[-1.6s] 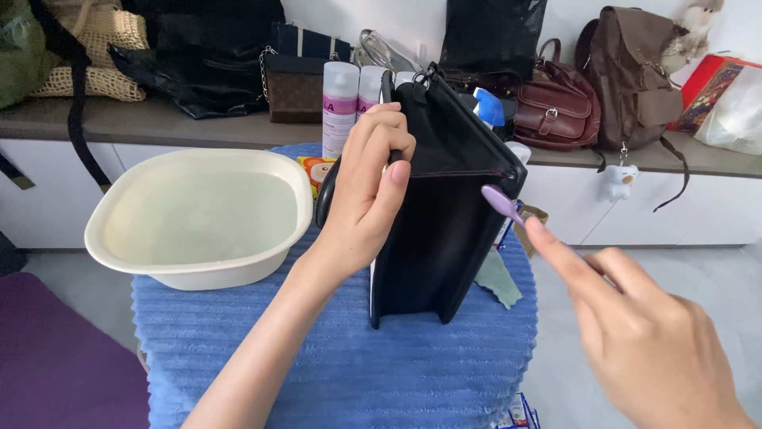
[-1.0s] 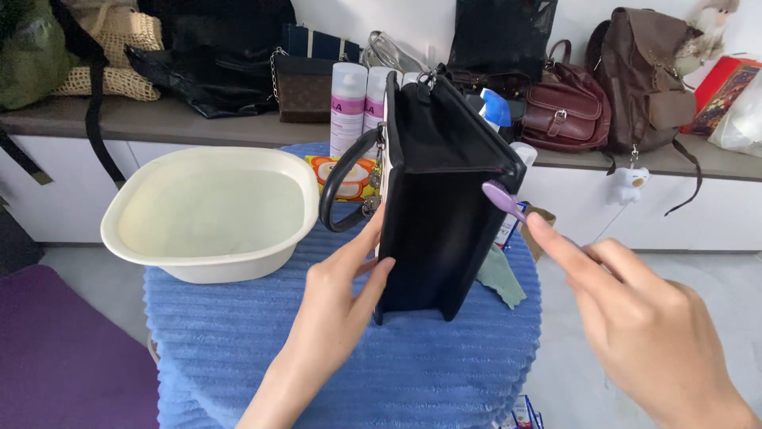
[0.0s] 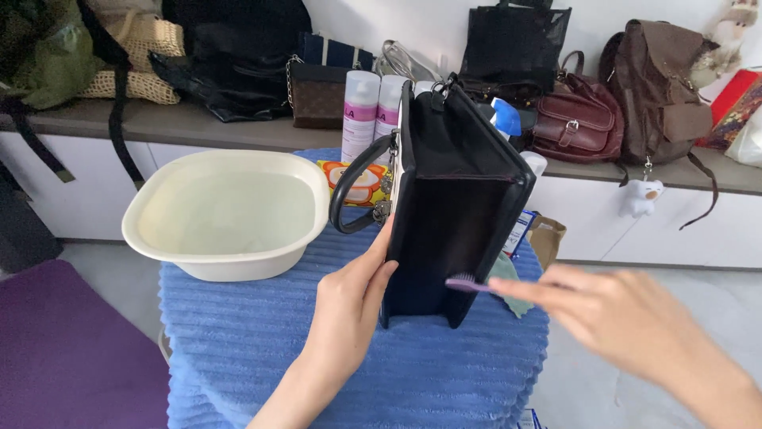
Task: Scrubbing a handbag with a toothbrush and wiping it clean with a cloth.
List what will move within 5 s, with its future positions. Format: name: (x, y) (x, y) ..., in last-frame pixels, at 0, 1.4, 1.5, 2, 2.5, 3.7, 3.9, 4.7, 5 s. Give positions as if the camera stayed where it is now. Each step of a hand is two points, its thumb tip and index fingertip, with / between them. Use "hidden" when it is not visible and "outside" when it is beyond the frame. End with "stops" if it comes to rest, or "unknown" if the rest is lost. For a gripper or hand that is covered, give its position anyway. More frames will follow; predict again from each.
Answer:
purple toothbrush: (500, 290) (459, 281) (463, 279) (467, 266) (457, 287) (416, 310) (426, 271) (458, 292) (454, 321)
left hand: (389, 269)/(392, 217) (391, 276)/(392, 229) (391, 277)/(392, 230) (390, 277)/(392, 232) (381, 268)/(391, 233) (378, 267)/(389, 237) (379, 269)/(390, 237) (389, 285)/(389, 237) (389, 285)/(390, 238)
right hand: (552, 300)/(496, 280) (509, 292)/(449, 277) (514, 295)/(453, 275) (515, 283)/(457, 263) (509, 298)/(443, 283) (427, 340)/(413, 297) (437, 305)/(425, 261) (487, 301)/(461, 284) (475, 330)/(453, 312)

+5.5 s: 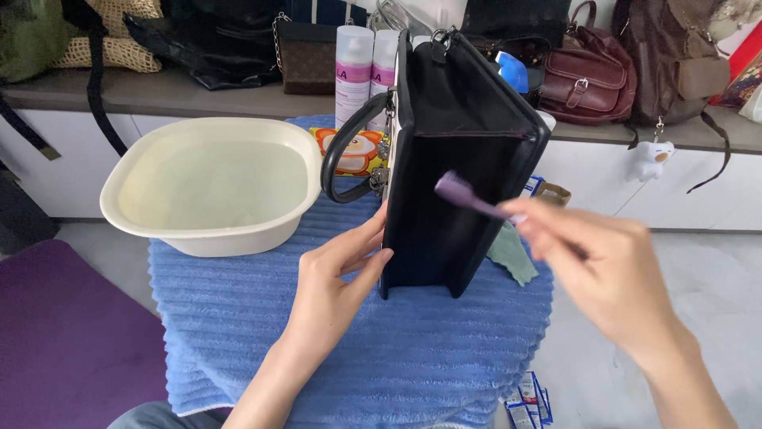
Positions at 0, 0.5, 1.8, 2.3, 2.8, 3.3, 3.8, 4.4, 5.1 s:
purple toothbrush: (502, 213) (465, 263) (488, 274) (488, 261) (513, 207) (465, 283) (456, 280) (462, 291) (516, 284)
right hand: (524, 235)/(505, 212) (498, 272)/(467, 256) (519, 286)/(500, 283) (515, 277)/(507, 280) (534, 226)/(522, 227) (487, 286)/(468, 284) (475, 288)/(460, 281) (483, 298)/(471, 292) (541, 301)/(524, 291)

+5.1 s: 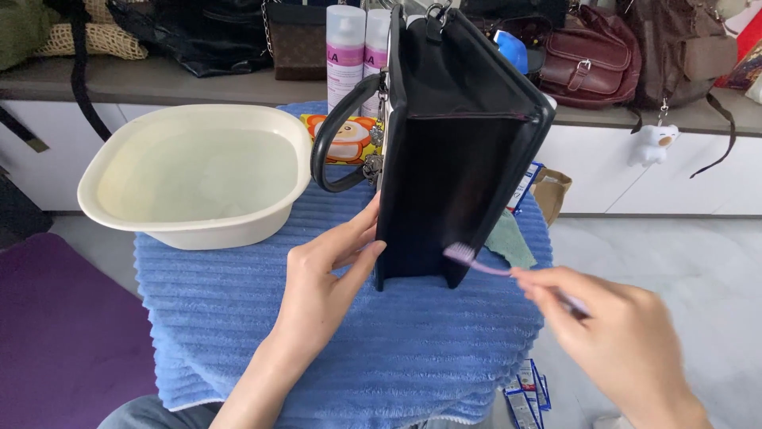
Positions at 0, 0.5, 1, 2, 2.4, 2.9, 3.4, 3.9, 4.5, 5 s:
purple toothbrush: (512, 273) (497, 296) (496, 302) (551, 250) (601, 190) (500, 294) (592, 184) (509, 274) (520, 212) (497, 257)
right hand: (538, 290)/(520, 281) (520, 309)/(503, 303) (519, 310)/(503, 309) (575, 259)/(560, 251) (618, 207)/(605, 187) (515, 298)/(501, 301) (609, 195)/(598, 179) (527, 279)/(511, 275) (539, 224)/(529, 209) (508, 260)/(496, 256)

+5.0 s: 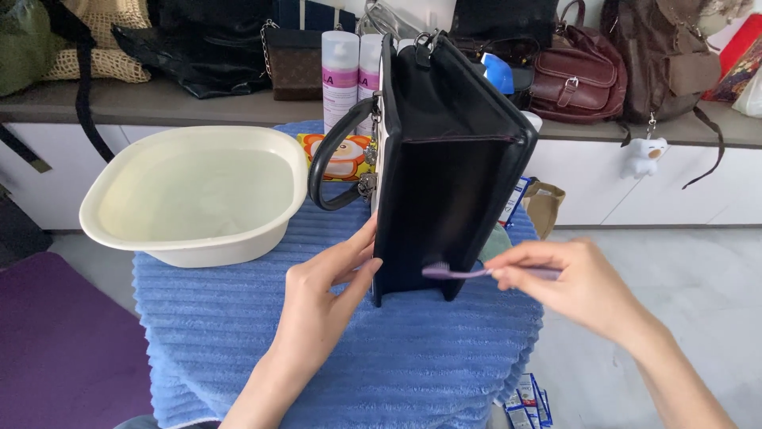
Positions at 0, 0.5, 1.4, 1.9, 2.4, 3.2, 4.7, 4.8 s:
purple toothbrush: (488, 272) (453, 266) (465, 255) (450, 273) (458, 255) (502, 213) (456, 296) (460, 300)
left hand: (374, 268)/(374, 217) (374, 267)/(375, 216) (366, 265)/(375, 218) (348, 275)/(375, 217) (350, 276)/(376, 221) (357, 272)/(376, 221) (381, 275)/(379, 221) (381, 275)/(378, 221)
right hand: (499, 275)/(488, 271) (471, 273)/(459, 267) (484, 268)/(472, 256) (463, 277)/(453, 273) (473, 265)/(462, 256) (512, 223)/(507, 214) (465, 302)/(457, 297) (471, 302)/(461, 304)

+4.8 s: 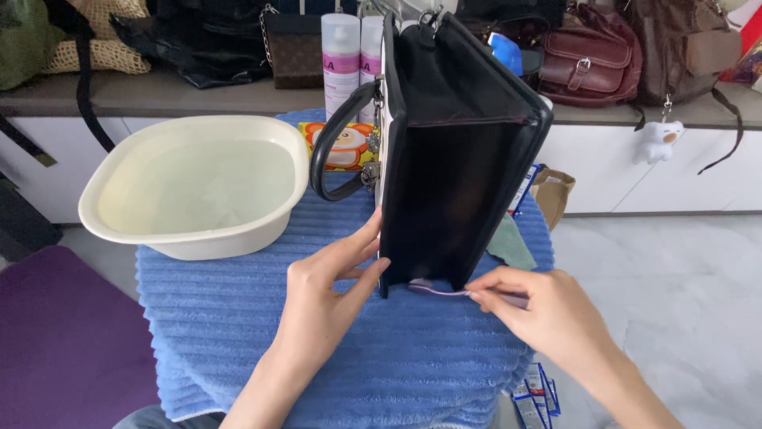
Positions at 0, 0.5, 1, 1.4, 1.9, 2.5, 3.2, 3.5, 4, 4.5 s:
black and white handbag: (451, 155) (448, 153) (451, 154) (457, 157) (432, 169) (415, 246) (402, 242) (396, 239) (385, 235) (386, 238)
purple toothbrush: (467, 292) (542, 218) (488, 302) (565, 284) (572, 297) (548, 309) (478, 328) (489, 319) (453, 357) (435, 368)
left hand: (384, 267)/(380, 212) (385, 266)/(381, 209) (386, 261)/(384, 210) (435, 155)/(410, 44) (399, 141)/(379, 144) (379, 312)/(364, 315) (363, 332)/(355, 334) (362, 339)/(356, 331) (361, 341)/(353, 332) (360, 344)/(356, 324)
right hand: (478, 294)/(468, 296) (552, 231)/(549, 220) (502, 311)/(497, 314) (580, 296)/(574, 287) (582, 311)/(577, 301) (556, 317)/(550, 308) (489, 336)/(485, 330) (493, 330)/(493, 323) (468, 361)/(461, 359) (453, 371)/(444, 361)

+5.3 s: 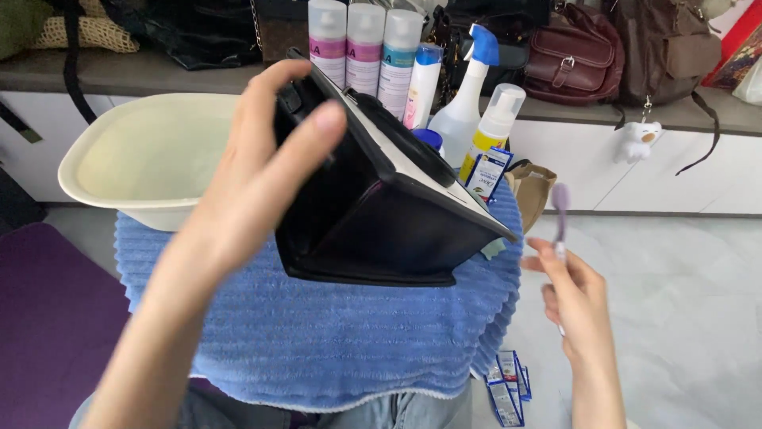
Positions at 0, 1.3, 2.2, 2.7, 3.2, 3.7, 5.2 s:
black and white handbag: (379, 185) (425, 197) (412, 198) (408, 198) (403, 197) (389, 192) (334, 209)
purple toothbrush: (560, 248) (420, 350) (495, 305) (459, 300) (465, 310) (512, 260) (420, 229)
small green cloth: (493, 248) hidden hidden hidden hidden hidden (463, 200)
left hand: (335, 124)/(312, 80) (328, 147)/(323, 82) (447, 205)/(456, 194) (442, 205)/(447, 200) (440, 205)/(448, 199) (462, 284)/(412, 207) (333, 296)/(295, 251)
right hand: (548, 247)/(528, 244) (410, 330)/(432, 342) (504, 325)/(496, 322) (483, 312)/(469, 288) (496, 325)/(480, 303) (522, 282)/(515, 250) (475, 207)/(485, 200)

